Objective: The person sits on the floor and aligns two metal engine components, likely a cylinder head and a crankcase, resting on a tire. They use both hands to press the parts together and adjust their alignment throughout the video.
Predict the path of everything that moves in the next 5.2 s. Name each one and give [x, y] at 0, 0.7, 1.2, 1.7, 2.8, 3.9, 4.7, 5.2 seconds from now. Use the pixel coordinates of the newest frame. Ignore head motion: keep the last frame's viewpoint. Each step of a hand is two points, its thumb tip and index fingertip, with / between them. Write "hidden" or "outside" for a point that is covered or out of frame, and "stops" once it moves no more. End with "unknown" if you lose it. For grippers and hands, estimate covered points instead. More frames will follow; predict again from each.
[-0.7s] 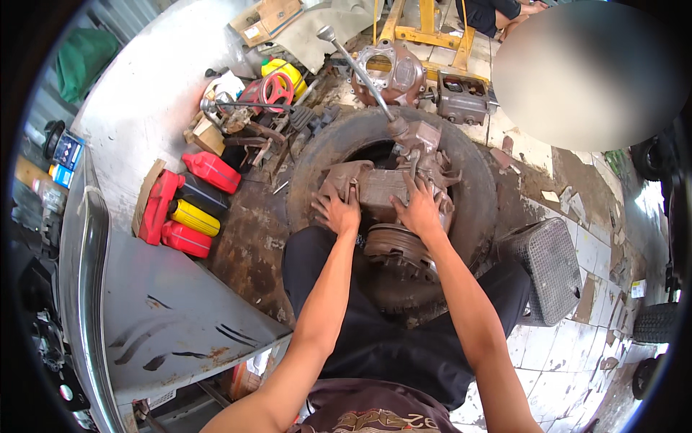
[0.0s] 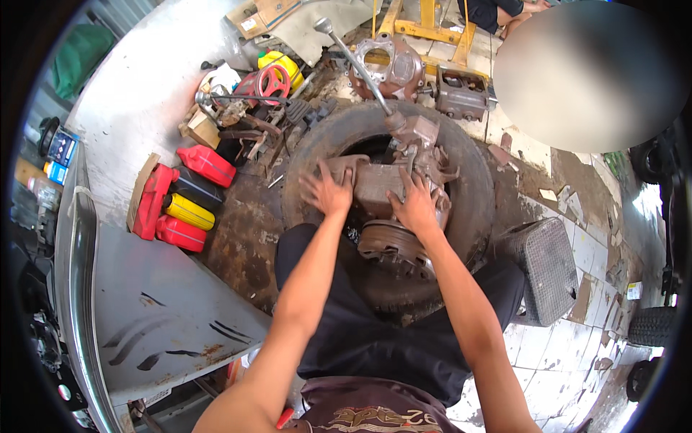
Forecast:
long metal bolt: hidden [312, 183] [322, 193] [340, 198] [346, 189] [341, 195] [347, 187] [343, 188]
left hand: [350, 172]/[317, 159] [321, 177]/[314, 181] [328, 192]/[318, 195] [347, 193]/[338, 205] [350, 184]/[344, 195] [348, 189]/[340, 195] stops

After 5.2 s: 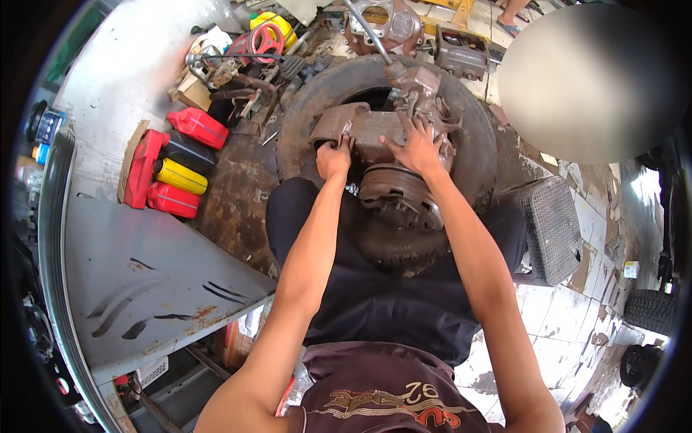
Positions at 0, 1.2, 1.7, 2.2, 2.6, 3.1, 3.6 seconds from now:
long metal bolt: [342, 139] [338, 140] [337, 141] [294, 146] [283, 152] stops
left hand: [349, 135]/[336, 146] [346, 135]/[335, 146] [345, 137]/[339, 149] [299, 137]/[312, 140] [284, 142]/[298, 139] [292, 140]/[302, 137] [293, 147]/[300, 144]
right hand: [382, 141]/[404, 111] [377, 143]/[402, 112] [380, 140]/[402, 110] [383, 122]/[384, 108] [360, 161]/[356, 148] [354, 173]/[351, 155] [374, 160]/[377, 158]

